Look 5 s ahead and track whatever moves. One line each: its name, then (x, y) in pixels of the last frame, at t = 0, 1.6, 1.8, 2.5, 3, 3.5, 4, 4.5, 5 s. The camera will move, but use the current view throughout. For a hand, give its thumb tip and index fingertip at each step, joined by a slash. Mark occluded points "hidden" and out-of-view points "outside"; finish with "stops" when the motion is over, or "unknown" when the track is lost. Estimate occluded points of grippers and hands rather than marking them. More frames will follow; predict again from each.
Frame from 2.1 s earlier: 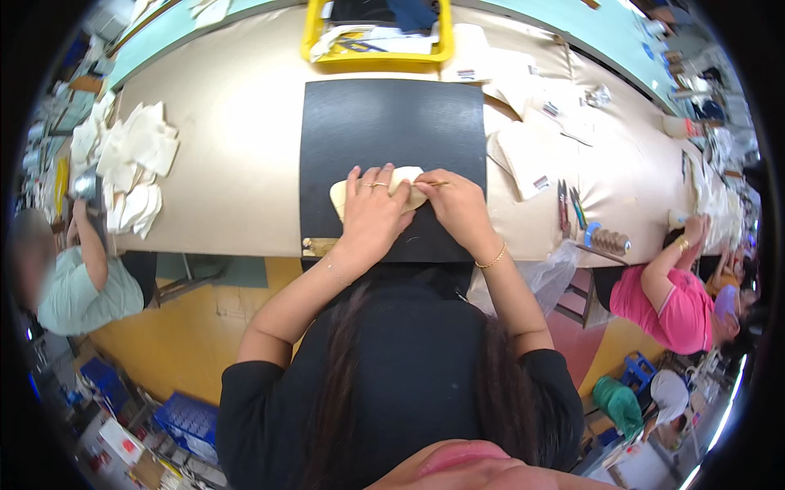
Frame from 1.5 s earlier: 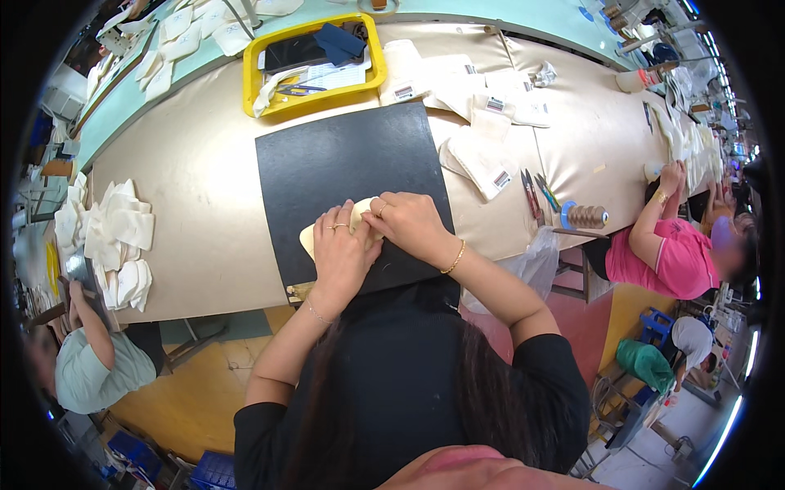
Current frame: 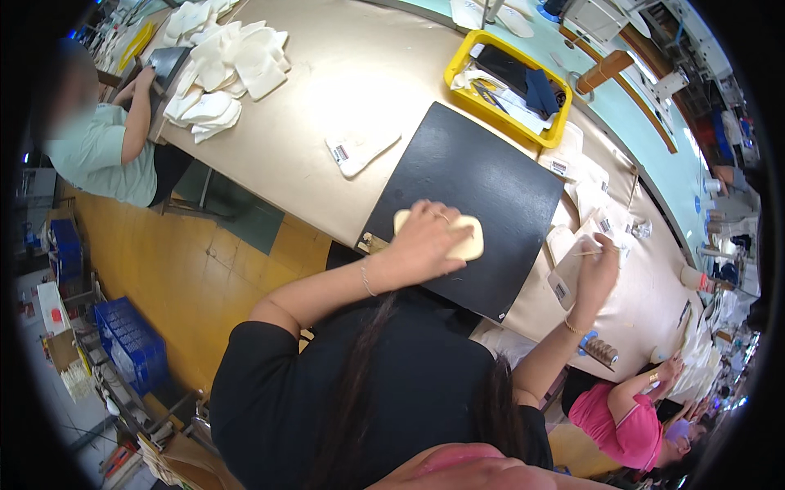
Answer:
pale yellow template: (439, 234) (449, 238) (451, 232) (449, 230) (436, 215) (429, 192) (444, 241) (453, 235) (458, 241)
thin marking pen: (597, 252) (508, 254) (507, 242) (496, 239) (534, 243) (567, 247) (516, 269) stops
cream fabric shoe tongue: (573, 272) (481, 232) (482, 227) (481, 225) (477, 220) (364, 146) stops
cream fabric shoe tongue: hidden (571, 256) (571, 256) (571, 256) (558, 246) (523, 240) (484, 235) (490, 242) (493, 245)
left hand: (459, 265)/(469, 230) (461, 262)/(476, 238) (461, 259)/(477, 235) (460, 258)/(473, 234) (446, 237)/(458, 212) (447, 217)/(445, 186) (459, 267)/(473, 241) (463, 265)/(480, 240) (471, 272)/(485, 244)
right hand: (585, 245)/(599, 236) (501, 247)/(500, 248) (495, 238)/(494, 240) (490, 234)/(490, 235) (553, 232)/(558, 217) (556, 234)/(564, 226) (516, 251)/(518, 244) (513, 256)/(509, 248) (508, 260)/(508, 257)

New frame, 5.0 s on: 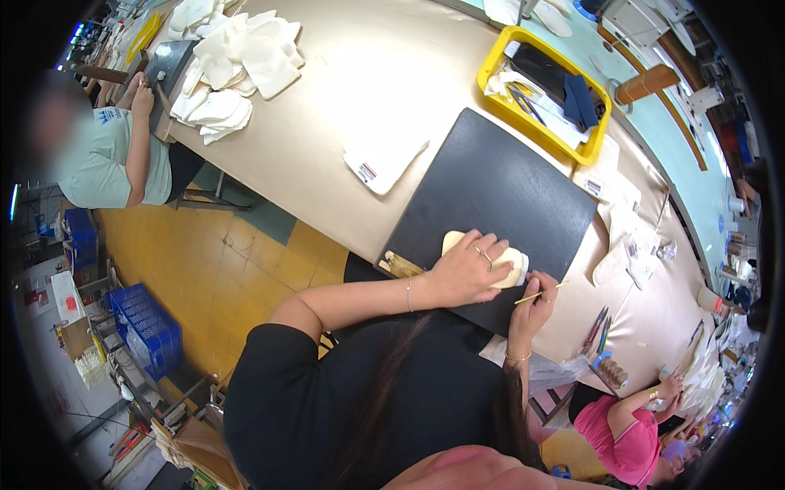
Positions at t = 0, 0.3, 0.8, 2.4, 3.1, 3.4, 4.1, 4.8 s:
pale yellow template: (483, 258) (485, 264) (484, 264) (513, 304) (513, 304) (524, 291) (526, 288) (516, 282)
thin marking pen: (538, 294) (539, 300) (537, 303) (556, 339) (561, 327) (545, 305) (538, 293) (523, 263)
cream fabric shoe tongue: (385, 158) (385, 158) (385, 158) (495, 235) (376, 151) stops
cream fabric shoe tongue: (519, 265) (522, 271) (521, 273) (531, 286) (531, 286) (531, 276) (529, 272) (518, 255)
left hand: (494, 291)/(510, 264) (496, 296)/(510, 269) (500, 300)/(514, 267) (486, 287)/(518, 278) (450, 210)/(452, 179) (482, 284)/(499, 257) stops
right hand: (532, 279)/(532, 276) (532, 285)/(532, 283) (530, 289)/(534, 283) (560, 321)/(549, 296) (565, 313)/(557, 288) (548, 290)/(539, 276) (537, 281)/(528, 272) (512, 260)/(516, 264)

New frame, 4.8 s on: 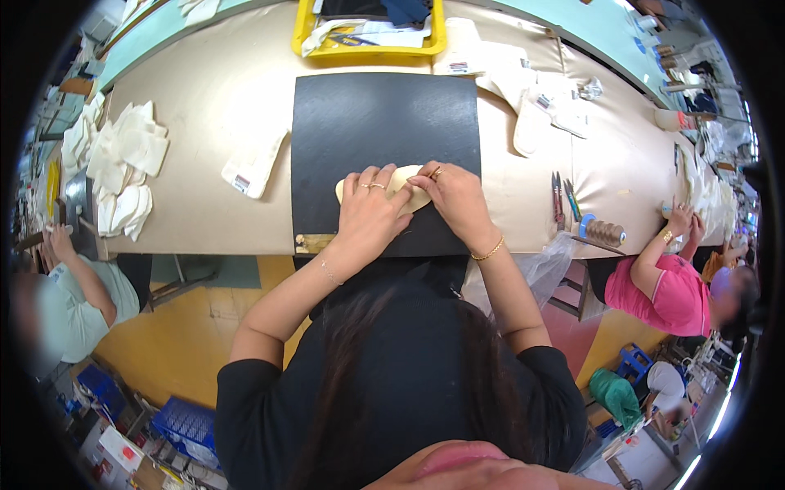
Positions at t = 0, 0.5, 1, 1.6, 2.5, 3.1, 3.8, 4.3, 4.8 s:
pale yellow template: (385, 191) (391, 188) (390, 190) (270, 162) (296, 175) (380, 177) (383, 177) (383, 174) (417, 187)
thin marking pen: (429, 175) (421, 179) (448, 103) (470, 40) (498, 150) (460, 198) (473, 201) (445, 172) hidden
cream fabric shoe tongue: (413, 170) hidden hidden (325, 121) (263, 161) stops
cream fabric shoe tongue: hidden hidden hidden (473, 51) (440, 135) (426, 175) (426, 175) (415, 162) hidden
left hand: (405, 216)/(409, 188) (405, 216)/(407, 188) (405, 216)/(410, 186) (326, 169)/(309, 142) (368, 202)/(350, 166) (393, 207)/(407, 176) (397, 208)/(408, 178) (396, 206)/(409, 176) (372, 196)/(385, 165)
right hand: (416, 179)/(424, 181) (412, 183)/(422, 183) (412, 181)/(423, 181) (479, 30)/(472, 20) (485, 133)/(489, 117) (448, 186)/(444, 172) (458, 178)/(448, 168) (421, 169)/(423, 173) (393, 171)/(400, 167)

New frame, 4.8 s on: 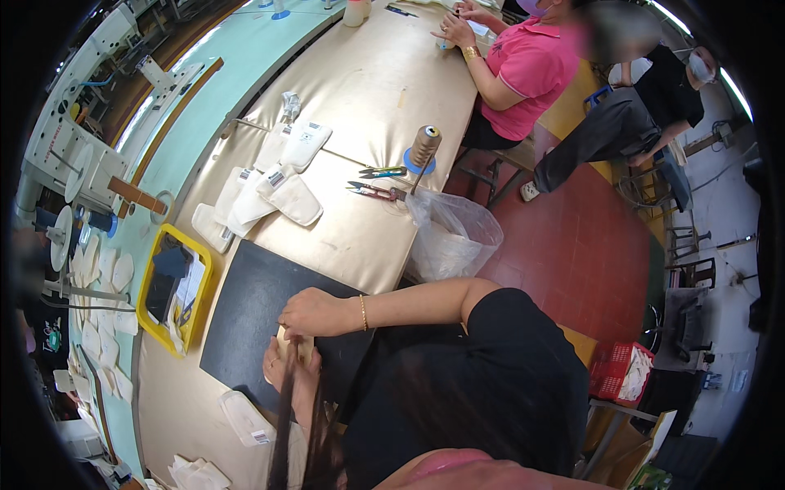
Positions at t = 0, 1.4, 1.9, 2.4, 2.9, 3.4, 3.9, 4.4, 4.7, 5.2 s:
pale yellow template: (294, 347) (239, 422) (294, 359) (296, 339) (296, 335) (297, 335) (296, 334) (297, 334) (297, 342) (258, 384)
thin marking pen: hidden (319, 197) (303, 295) (329, 288) (335, 292) (300, 289) (298, 295) (292, 290) (270, 208) (272, 195)
cream fabric shoe tongue: (292, 197) (295, 195) (287, 327) (299, 305) (298, 303) (290, 306) (290, 305) (292, 305) (307, 304) (253, 413)
cream fabric shoe tongue: hidden hidden (262, 203) (262, 203) (262, 203) (262, 203) (262, 203) (262, 203) (257, 194) (262, 186)
left hand: (312, 354)/(290, 335) (251, 416)/(228, 419) (316, 358)/(287, 344) (322, 339)/(299, 320) (323, 333)/(298, 315) (322, 331)/(297, 314) (322, 330)/(297, 313) (322, 330)/(297, 314) (322, 336)/(295, 322) (283, 380)/(251, 377)
right hand: (293, 337)/(293, 328) (303, 207)/(314, 190) (283, 298)/(282, 288) (309, 289)/(309, 288) (310, 289)/(308, 286) (288, 305)/(300, 298) (297, 311)/(302, 301) (289, 305)/(298, 299) (256, 224)/(250, 211) (262, 194)/(245, 188)

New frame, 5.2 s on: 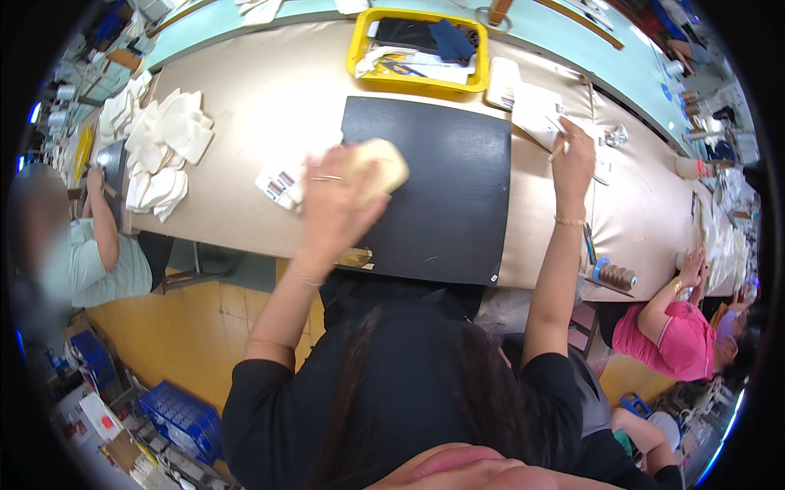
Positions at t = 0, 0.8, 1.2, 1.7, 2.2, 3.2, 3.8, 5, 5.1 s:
pale yellow template: (365, 174) (423, 208) (424, 209) (424, 208) (421, 210) (416, 217) (440, 235) (422, 194) (424, 193)
thin marking pen: (559, 147) (497, 230) (495, 220) (501, 216) (475, 195) (538, 147) (573, 146) (486, 206) (486, 207)
cream fabric shoe tongue: (568, 137) (464, 195) (462, 194) (463, 195) (451, 188) (457, 205) (330, 169) stops
cream fabric shoe tongue: hidden (539, 117) (539, 117) (539, 117) (539, 117) (539, 117) (577, 113) (463, 181) (464, 180)
left hand: (379, 200)/(374, 164) (439, 234)/(445, 202) (443, 232)/(445, 200) (442, 231)/(446, 200) (443, 231)/(448, 200) (435, 238)/(438, 205) (452, 264)/(463, 229) (438, 218)/(448, 186) (440, 218)/(449, 185)
right hand: (557, 136)/(560, 118) (493, 204)/(492, 192) (488, 203)/(486, 193) (492, 195)/(487, 185) (457, 196)/(464, 197) (522, 150)/(525, 129) (568, 132)/(579, 114) (481, 194)/(477, 180) (479, 195)/(476, 182)

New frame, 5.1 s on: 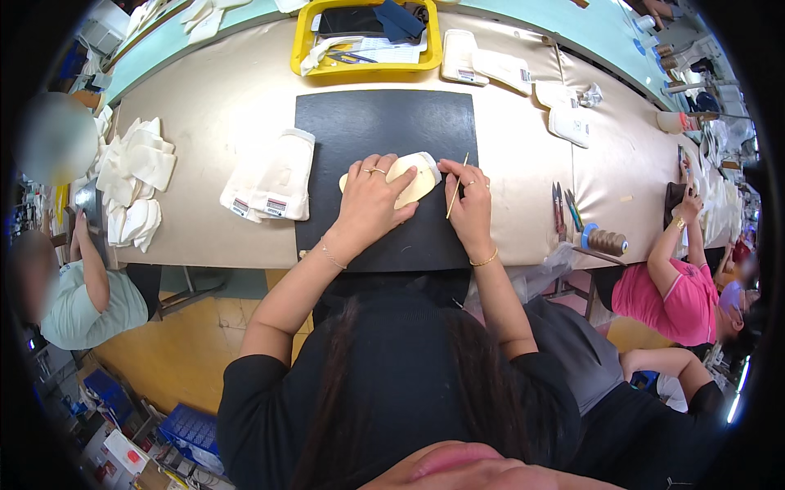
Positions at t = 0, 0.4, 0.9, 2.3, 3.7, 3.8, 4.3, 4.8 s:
pale yellow template: (390, 183) (391, 181) (389, 181) (288, 161) (397, 185) stops
thin marking pen: (456, 187) (468, 194) (442, 163) hidden (467, 198) (466, 197) (468, 203) (452, 163)
cream fabric shoe tongue: (428, 163) (429, 162) (416, 158) (259, 194) (282, 170) stops
cream fabric shoe tongue: (502, 70) (502, 70) (502, 70) (504, 65) (435, 170) (435, 169) (431, 165) (423, 161)
left hand: (411, 205)/(415, 171) (412, 205)/(416, 171) (412, 204)/(417, 171) (314, 169)/(297, 142) (420, 209)/(418, 175) stops
right hand: (447, 176)/(442, 163) (452, 169)/(448, 159) (424, 163)/(430, 164) (501, 64)/(486, 43) (456, 187)/(458, 164) (456, 187)/(456, 164) (460, 180)/(458, 162) (432, 165)/(437, 166)

